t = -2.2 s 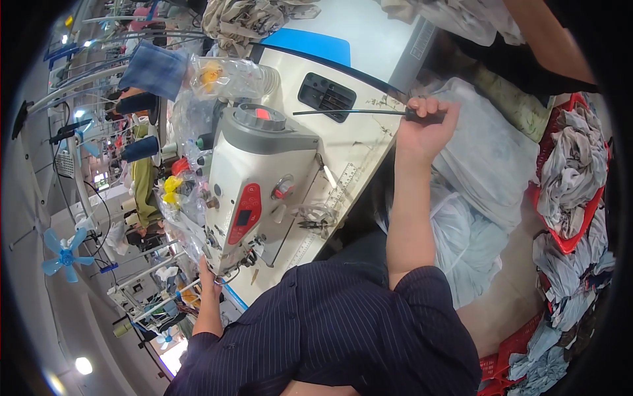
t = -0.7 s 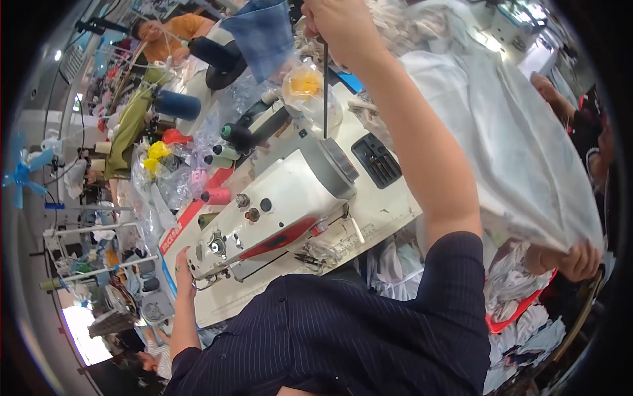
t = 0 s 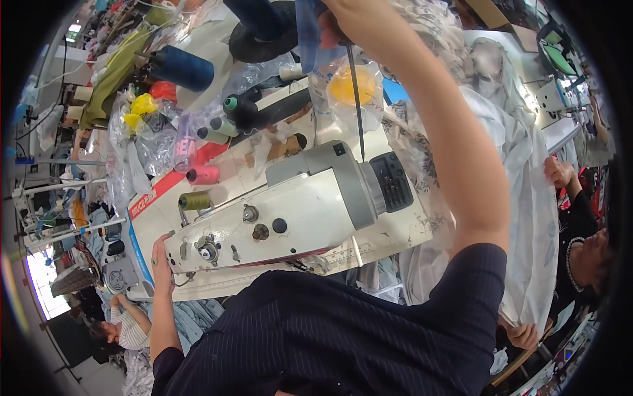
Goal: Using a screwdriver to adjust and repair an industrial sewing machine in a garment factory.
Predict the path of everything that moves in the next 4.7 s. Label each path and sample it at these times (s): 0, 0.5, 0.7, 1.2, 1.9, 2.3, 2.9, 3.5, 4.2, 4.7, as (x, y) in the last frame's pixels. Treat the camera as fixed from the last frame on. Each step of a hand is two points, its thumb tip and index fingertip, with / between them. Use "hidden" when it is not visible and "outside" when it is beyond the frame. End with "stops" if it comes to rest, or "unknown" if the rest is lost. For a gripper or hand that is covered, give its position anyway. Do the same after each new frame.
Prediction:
long black-handled screwdriver: (354, 79) (349, 88) (347, 92) (353, 88) (349, 90) (343, 95) (318, 106) (371, 149) (377, 221) (394, 266)
grey sewing machine handwheel: (371, 188) (374, 188) (372, 185) (370, 172) (379, 179) (375, 181) (374, 185) (385, 185) (378, 190) (376, 190)
right hand: outside/(324, 6) outside outside outside (303, 1)/outside (292, 4)/outside (237, 44)/(233, 10) (351, 76)/(342, 75) (351, 191)/(361, 200) (399, 288)/(399, 287)

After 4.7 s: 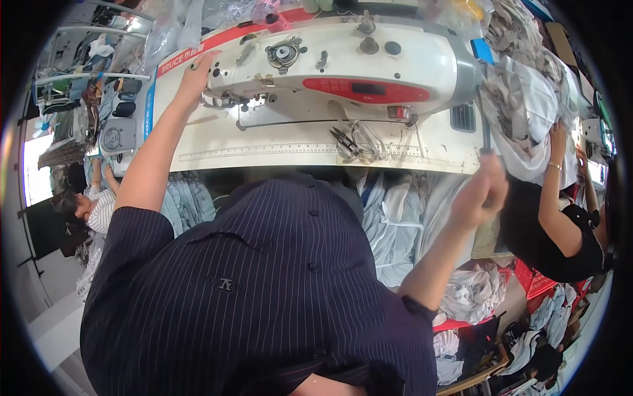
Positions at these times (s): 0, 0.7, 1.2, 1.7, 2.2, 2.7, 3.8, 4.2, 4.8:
long black-handled screwdriver: (486, 141) (480, 150) (452, 148) (482, 133) (452, 140) (449, 140) (522, 149) (536, 104) (472, 165)
grey sewing machine handwheel: (473, 79) (470, 78) (473, 81) (468, 73) (473, 91) (467, 94) (476, 79) (476, 73) (470, 88)
right hand: (485, 166)/(481, 171) (470, 183)/(486, 164) (442, 166)/(444, 166) (479, 161)/(470, 157) (435, 156)/(444, 156) (434, 159)/(443, 159) (546, 204)/(549, 200) (564, 122)/(568, 126) (464, 205)/(473, 200)

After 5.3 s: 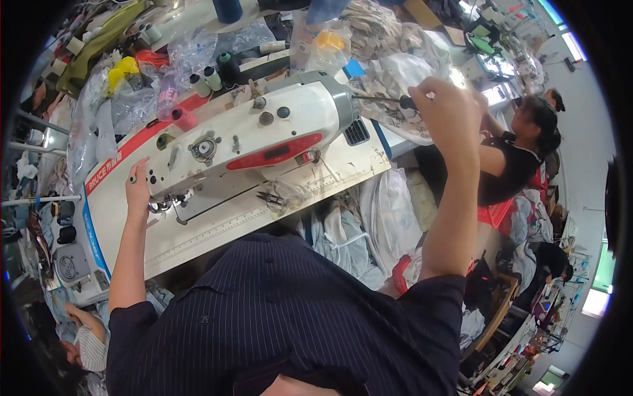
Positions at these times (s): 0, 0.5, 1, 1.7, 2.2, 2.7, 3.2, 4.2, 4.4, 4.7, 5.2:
long black-handled screwdriver: (391, 100) (375, 168) (394, 101) (406, 147) (393, 163) (403, 144) (401, 123) (398, 117) (374, 164) (373, 161) (392, 134)
grey sewing machine handwheel: (350, 107) (354, 108) (348, 102) (352, 104) (351, 99) (345, 100) (349, 104) (348, 107) (358, 101) (360, 98) (347, 104)
right hand: (415, 94)/(425, 101) (383, 197)/(387, 187) (430, 96)/(439, 105) (428, 158)/(428, 155) (413, 180)/(410, 185) (424, 153)/(423, 158) (436, 122)/(435, 127) (431, 112)/(440, 110) (386, 188)/(388, 187) (377, 182)/(375, 184) (427, 129)/(428, 137)

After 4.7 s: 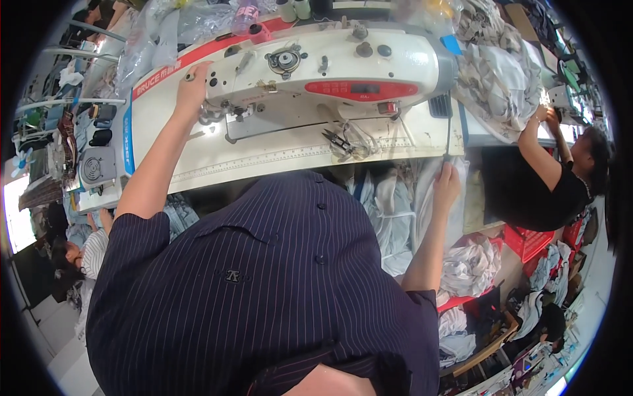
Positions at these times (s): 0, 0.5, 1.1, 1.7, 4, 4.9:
long black-handled screwdriver: (448, 141) (489, 113) (459, 5) (475, 29) (468, 143) hidden
grey sewing machine handwheel: (452, 73) (451, 66) (448, 69) (447, 60) (449, 73) hidden
right hand: (447, 163)/(443, 165) (525, 123)/(522, 132) outside outside (498, 191)/(483, 198) unknown

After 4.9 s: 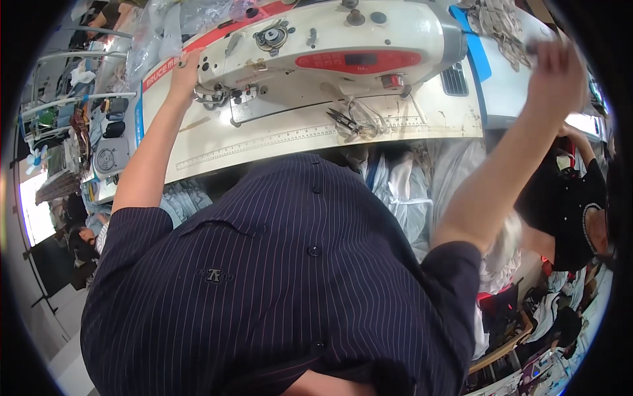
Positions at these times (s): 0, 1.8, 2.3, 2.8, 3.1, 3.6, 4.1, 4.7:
long black-handled screwdriver: hidden (503, 12) (491, 107) (508, 100) (507, 21) (470, 126) (450, 113) (454, 139)
grey sewing machine handwheel: hidden (457, 36) (453, 34) (452, 30) (455, 38) (456, 45) (451, 55) (461, 57)

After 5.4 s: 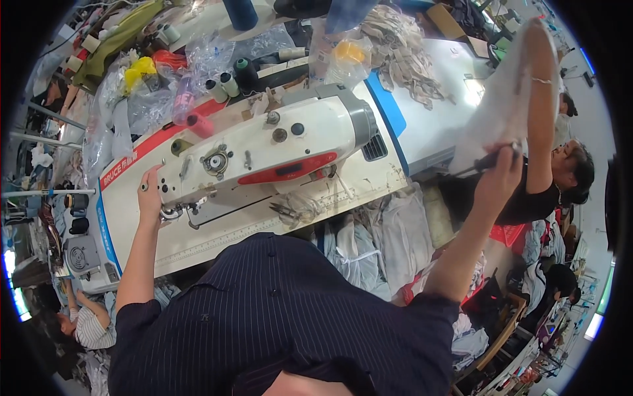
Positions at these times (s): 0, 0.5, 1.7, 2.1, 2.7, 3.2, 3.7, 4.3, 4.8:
long black-handled screwdriver: (475, 168) (395, 48) (429, 77) (443, 144) (435, 170) (415, 169) (378, 178) (357, 172) (356, 172)
grey sewing machine handwheel: (369, 125) (365, 118) (372, 109) (375, 122) (368, 124) (353, 119) (330, 111) (327, 113) (321, 111)
left hand: (153, 170)/(161, 167) (149, 179)/(157, 176) (144, 178)/(154, 176) (143, 171)/(151, 167) (143, 166)/(148, 162) (147, 167)/(150, 164) (133, 175)/(121, 168) (366, 128)/(356, 98) (362, 132)/(353, 104)
right hand: (501, 144)/(495, 141) outside (488, 46)/(479, 33) (495, 152)/(482, 135) (477, 195)/(467, 176) (466, 212)/(456, 193) (405, 213)/(401, 204) (359, 206)/(368, 196) (360, 206)/(368, 198)

